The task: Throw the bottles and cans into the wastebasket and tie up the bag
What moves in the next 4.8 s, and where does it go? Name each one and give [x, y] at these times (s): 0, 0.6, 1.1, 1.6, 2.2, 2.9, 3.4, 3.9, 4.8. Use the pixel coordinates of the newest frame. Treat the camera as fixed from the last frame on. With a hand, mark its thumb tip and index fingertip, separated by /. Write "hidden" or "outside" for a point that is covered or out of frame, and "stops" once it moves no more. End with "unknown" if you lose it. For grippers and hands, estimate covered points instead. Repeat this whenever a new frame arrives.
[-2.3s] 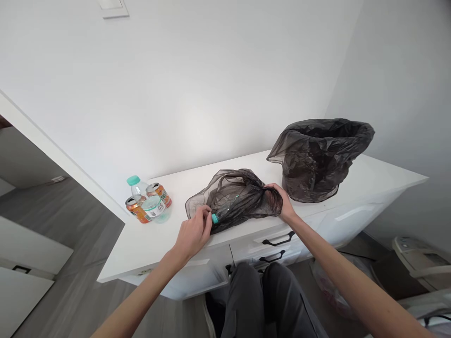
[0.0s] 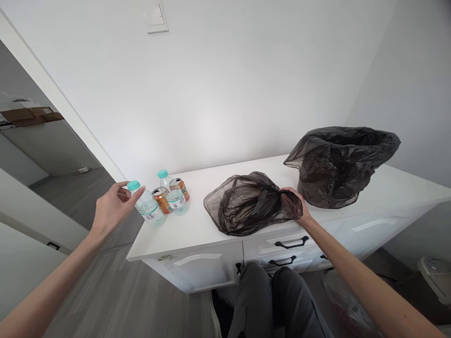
loose black plastic bag: [250, 204] [249, 206] [249, 220] [240, 223] [214, 207] [242, 210] [234, 198] [248, 202] [235, 227]
left hand: [144, 190]/[133, 187] [153, 199]/[147, 192] [232, 207]/[230, 208] [223, 190]/[226, 190] [183, 158]/[194, 160] [219, 180]/[221, 184] [210, 157]/[209, 152] [212, 180]/[205, 176] [204, 238]/[200, 243]
right hand: [282, 197]/[281, 193] [286, 204]/[281, 200] [269, 253]/[252, 232] [282, 214]/[280, 207] [250, 218]/[249, 217] [272, 191]/[272, 188] [277, 199]/[274, 192] [284, 193]/[288, 188] [294, 208]/[291, 196]

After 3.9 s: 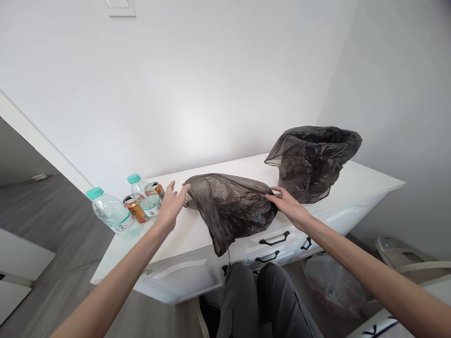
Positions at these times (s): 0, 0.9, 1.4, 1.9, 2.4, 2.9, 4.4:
loose black plastic bag: [231, 207] [218, 234] [224, 241] [223, 221] [224, 224] [217, 209] [220, 208]
left hand: [192, 186]/[184, 182] [183, 253]/[179, 258] [223, 226]/[221, 209] [209, 210]/[209, 195] [194, 270]/[207, 237] [184, 205]/[181, 207] [194, 216]/[193, 204]
right hand: [266, 195]/[269, 189] [276, 209]/[272, 197] [250, 221]/[246, 204] [247, 209]/[248, 195] [255, 217]/[249, 196] [265, 210]/[262, 211] [233, 218]/[231, 200]

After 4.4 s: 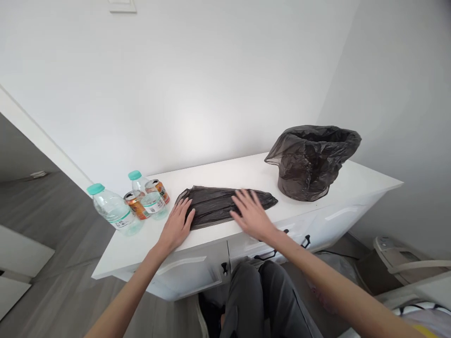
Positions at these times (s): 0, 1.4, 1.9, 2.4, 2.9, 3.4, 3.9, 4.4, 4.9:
loose black plastic bag: [220, 205] [216, 212] [212, 226] [200, 254] [218, 216] [225, 212] [225, 211] [220, 213] [216, 218]
left hand: [194, 212]/[193, 200] [206, 197]/[199, 189] [199, 215]/[189, 220] [185, 252]/[185, 254] [196, 218]/[208, 218] [220, 216]/[224, 210] [221, 218]/[222, 204] [214, 250]/[218, 224] [199, 213]/[201, 206]
right hand: [233, 215]/[231, 197] [242, 204]/[243, 194] [236, 242]/[225, 213] [225, 260]/[204, 247] [227, 210]/[220, 218] [244, 205]/[243, 187] [225, 207]/[225, 196] [234, 249]/[220, 225] [228, 204]/[227, 201]

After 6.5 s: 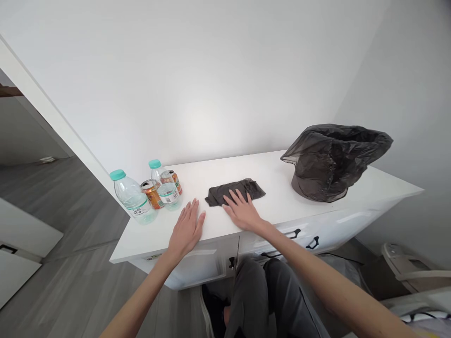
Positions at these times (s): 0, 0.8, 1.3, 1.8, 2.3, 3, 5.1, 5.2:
loose black plastic bag: [235, 192] [267, 165] [275, 164] [282, 162] stops
wastebasket lined with black bag: [333, 162] [333, 162] [333, 162] [333, 162] [333, 162] [333, 162] [240, 174] [237, 174]
left hand: [204, 214]/[199, 201] [206, 216]/[202, 203] [206, 217]/[202, 204] [205, 219]/[202, 206] [204, 220]/[202, 206] [204, 220]/[201, 207] [207, 219]/[208, 206] [199, 215]/[201, 203]
right hand: [222, 208]/[223, 198] [255, 176]/[257, 172] [265, 177]/[268, 171] [264, 196]/[265, 187] unknown

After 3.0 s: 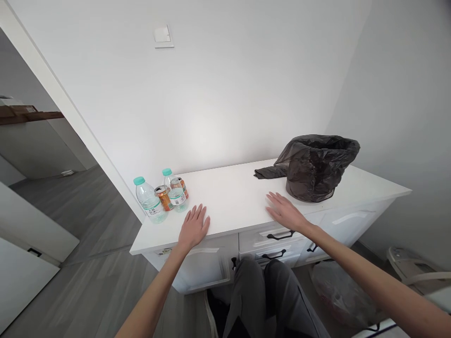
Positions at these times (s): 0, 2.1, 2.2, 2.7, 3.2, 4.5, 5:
clear bottle with teal cap: [149, 200] [149, 200] [149, 200] [149, 200] [149, 200] [149, 200] [184, 174]
clear bottle with teal cap: [175, 191] [175, 191] [175, 191] [178, 191] [228, 132] [225, 169] [225, 169]
wastebasket lined with black bag: [317, 167] [238, 178] stops
left hand: [208, 219]/[206, 208] [210, 217]/[211, 207] [204, 213]/[206, 204] [185, 173]/[182, 167] [247, 97]/[236, 89] [188, 176]/[187, 167] unknown
right hand: [269, 207]/[266, 196] [265, 196]/[266, 183] [266, 196]/[269, 182] [267, 195]/[268, 186] [266, 194]/[266, 187] [262, 193]/[260, 189] [263, 195]/[261, 189]

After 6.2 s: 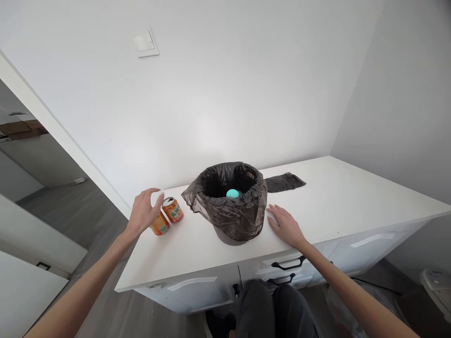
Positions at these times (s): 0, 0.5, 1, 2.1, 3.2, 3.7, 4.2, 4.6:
orange soda can: [173, 210] [177, 211] hidden [215, 189] stops
orange soda can: [159, 223] [159, 223] [159, 223] [155, 174] [233, 183] stops
left hand: [164, 192]/[162, 190] [178, 206]/[173, 202] unknown

